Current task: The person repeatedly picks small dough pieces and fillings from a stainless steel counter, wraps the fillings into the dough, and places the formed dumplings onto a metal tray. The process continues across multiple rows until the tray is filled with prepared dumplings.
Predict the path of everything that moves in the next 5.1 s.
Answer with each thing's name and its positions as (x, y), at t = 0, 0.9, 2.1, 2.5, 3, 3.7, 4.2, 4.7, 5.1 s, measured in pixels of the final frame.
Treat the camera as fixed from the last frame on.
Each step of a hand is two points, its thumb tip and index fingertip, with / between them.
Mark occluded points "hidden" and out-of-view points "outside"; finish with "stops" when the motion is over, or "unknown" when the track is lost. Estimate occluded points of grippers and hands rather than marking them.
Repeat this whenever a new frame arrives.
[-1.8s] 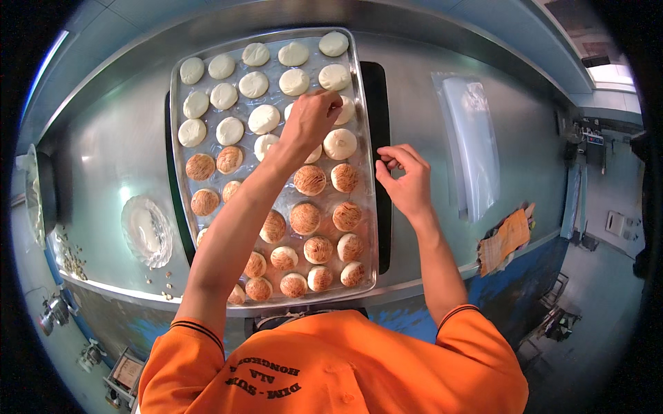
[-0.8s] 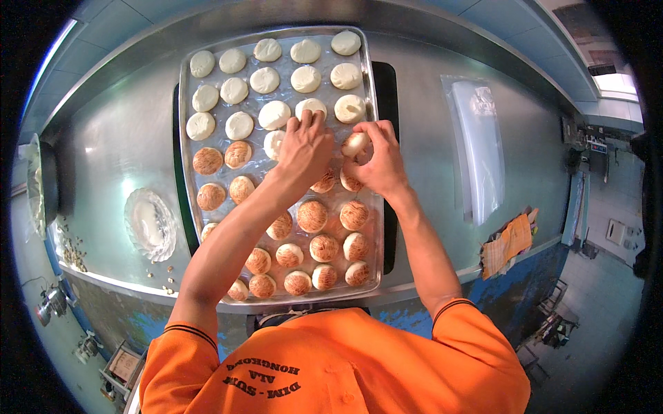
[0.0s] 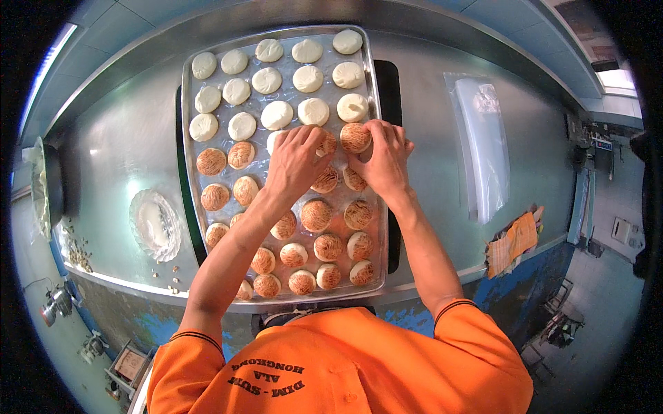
handful of small dough stems: hidden hidden hidden hidden hidden (83, 244) (96, 247) (122, 240) (158, 245)
left hand: (327, 157)/(323, 135) (294, 158)/(278, 122) (286, 146)/(278, 119) (272, 165)/(270, 155) (162, 263)/(159, 257) (87, 239)/(82, 240) (100, 237)/(95, 236) (134, 239)/(125, 233) (175, 253)/(167, 242)
right hand: (353, 154)/(364, 130) (319, 157)/(321, 129) (324, 127)/(328, 103) (329, 147)/(336, 145) (235, 271)/(242, 269) (134, 288)/(134, 285) (130, 284)/(131, 281) (144, 282)/(145, 279) (185, 287)/(190, 284)

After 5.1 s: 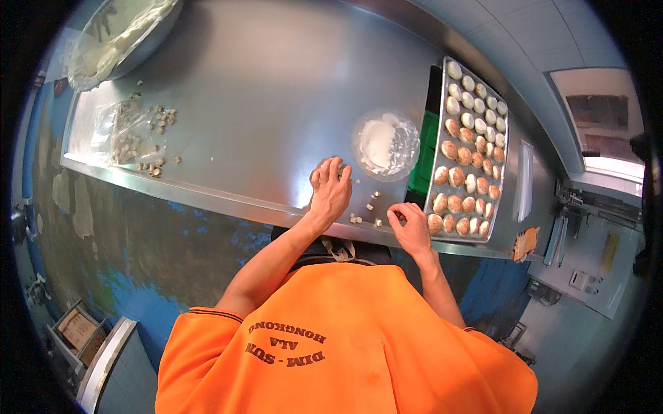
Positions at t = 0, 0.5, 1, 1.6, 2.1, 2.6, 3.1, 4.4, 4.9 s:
handful of small dough stems: (327, 169) (348, 184) (341, 189) stops
small dough stem: hidden hidden hidden hidden (359, 191) (358, 192) (357, 193) (461, 191) (417, 203)
small dough stem: hidden hidden hidden (354, 185) (400, 163) (395, 158) (389, 154) (471, 192) (418, 160)
left hand: (347, 184)/(348, 169) (337, 192)/(340, 172) (328, 192)/(325, 181) (334, 196)/(330, 184) (359, 194)/(355, 183) (358, 197)/(355, 186) (357, 197)/(353, 188) (460, 197)/(458, 183) (419, 207)/(413, 200)
right hand: (389, 214)/(392, 212) (425, 209)/(425, 207) (349, 186)/(343, 181) (361, 193)/(357, 188) (402, 163)/(401, 159) (398, 161)/(395, 154) (391, 156)/(390, 153) (472, 201)/(476, 192) (421, 165)/(420, 161)

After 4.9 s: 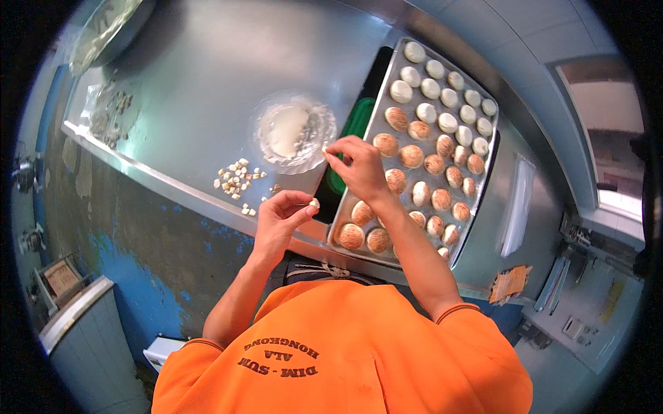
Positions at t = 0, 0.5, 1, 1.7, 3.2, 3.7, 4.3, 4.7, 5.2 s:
small dough stem: (314, 204) (253, 199) (305, 179) (403, 180) hidden hidden hidden hidden hidden
small dough stem: (324, 151) (306, 136) (324, 170) (430, 179) hidden hidden hidden hidden hidden
left hand: (313, 208)/(311, 200) (253, 203)/(251, 196) (301, 187)/(300, 173) (402, 185)/(400, 174) (437, 135)/(445, 114) (442, 134)/(445, 109) (441, 133)/(448, 116) (419, 172)/(416, 167) (229, 193)/(224, 186)
right hand: (328, 157)/(329, 152) (309, 137)/(309, 134) (331, 177)/(329, 168) (433, 188)/(435, 182) (445, 143)/(459, 128) (452, 136)/(465, 130) (451, 138)/(465, 132) (447, 153)/(450, 153) (266, 180)/(262, 177)

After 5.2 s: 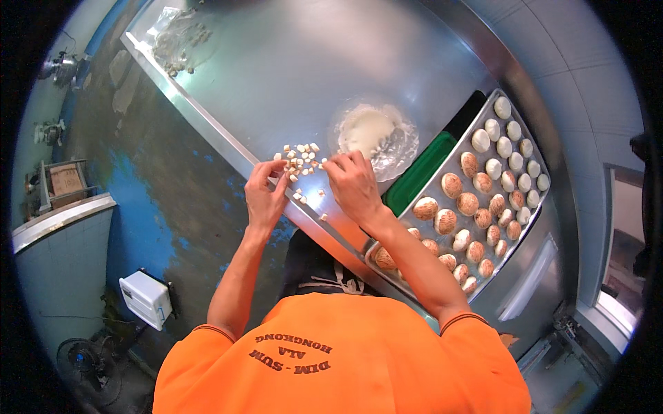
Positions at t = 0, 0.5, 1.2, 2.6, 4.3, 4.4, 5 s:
small dough stem: hidden hidden (309, 155) (463, 224) hidden hidden hidden
small dough stem: hidden hidden (383, 146) (476, 229) hidden hidden hidden
left hand: (287, 172)/(285, 162) (303, 156)/(305, 145) (307, 159)/(309, 150) (459, 223)/(463, 214) (473, 148)/(481, 121) (474, 148)/(481, 123) (469, 153)/(483, 134)
right hand: (331, 174)/(328, 170) (316, 155)/(315, 149) (384, 150)/(387, 148) (475, 238)/(483, 230) (485, 170)/(499, 161) (486, 170)/(499, 162) (477, 167)/(494, 164)

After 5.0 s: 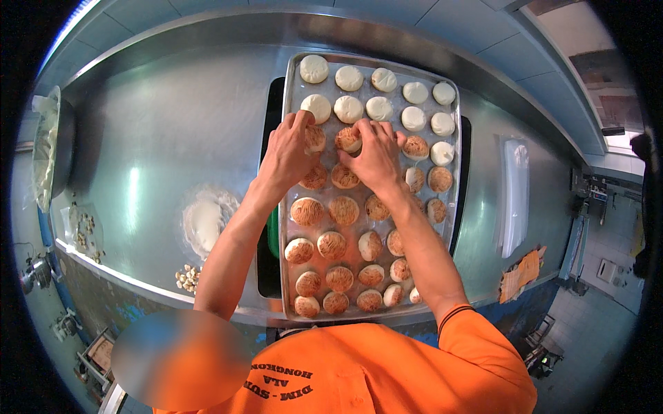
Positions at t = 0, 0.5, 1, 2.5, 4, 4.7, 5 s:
small dough stem: hidden hidden hidden (182, 283) (226, 288) (296, 174) (312, 114)
small dough stem: hidden hidden hidden (236, 231) (226, 292) (358, 189) (372, 137)
left hand: (314, 152)/(311, 120) (284, 175)/(273, 159) (211, 292)/(211, 290) (186, 277)/(182, 270) (222, 296)/(223, 281) (296, 180)/(294, 168) (318, 113)/(317, 106)
right hand: (340, 152)/(355, 134) (341, 166)/(353, 152) (233, 281)/(228, 278) (241, 235)/(240, 228) (239, 298)/(227, 293) (364, 197)/(364, 190) (377, 144)/(378, 138)

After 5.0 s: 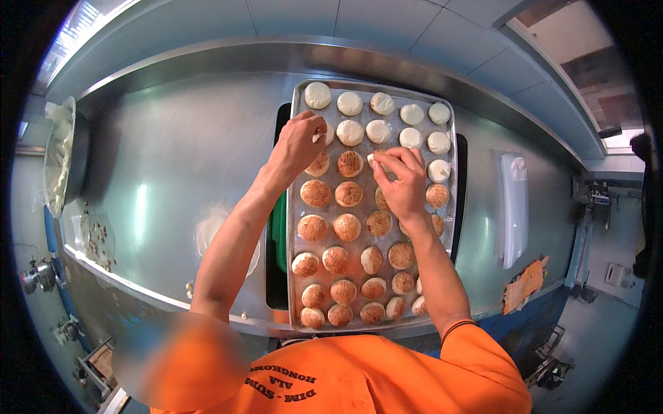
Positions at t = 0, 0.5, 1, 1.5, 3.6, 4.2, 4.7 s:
mushroom-shaped bun: (323, 132) (319, 133) (324, 134) (321, 126) (294, 141) stops
mushroom-shaped bun: (349, 132) (349, 132) (346, 132) (348, 127) (325, 141) stops
small dough stem: (371, 158) (367, 130) hidden hidden hidden hidden hidden
small dough stem: hidden hidden hidden hidden (196, 294) (213, 300) (219, 295)
small dough stem: hidden hidden hidden hidden (199, 286) (214, 296) (244, 227)
left hand: (322, 137)/(321, 130) (321, 139)/(320, 119) (323, 148)/(323, 123) (325, 137)/(319, 110) (197, 295)/(194, 289) (213, 300)/(214, 292) (218, 301)/(217, 291)
right hand: (376, 165)/(376, 158) (359, 138)/(356, 132) (346, 142)/(351, 120) (339, 138)/(352, 121) (199, 287)/(203, 286) (217, 301)/(216, 294) (246, 231)/(247, 226)

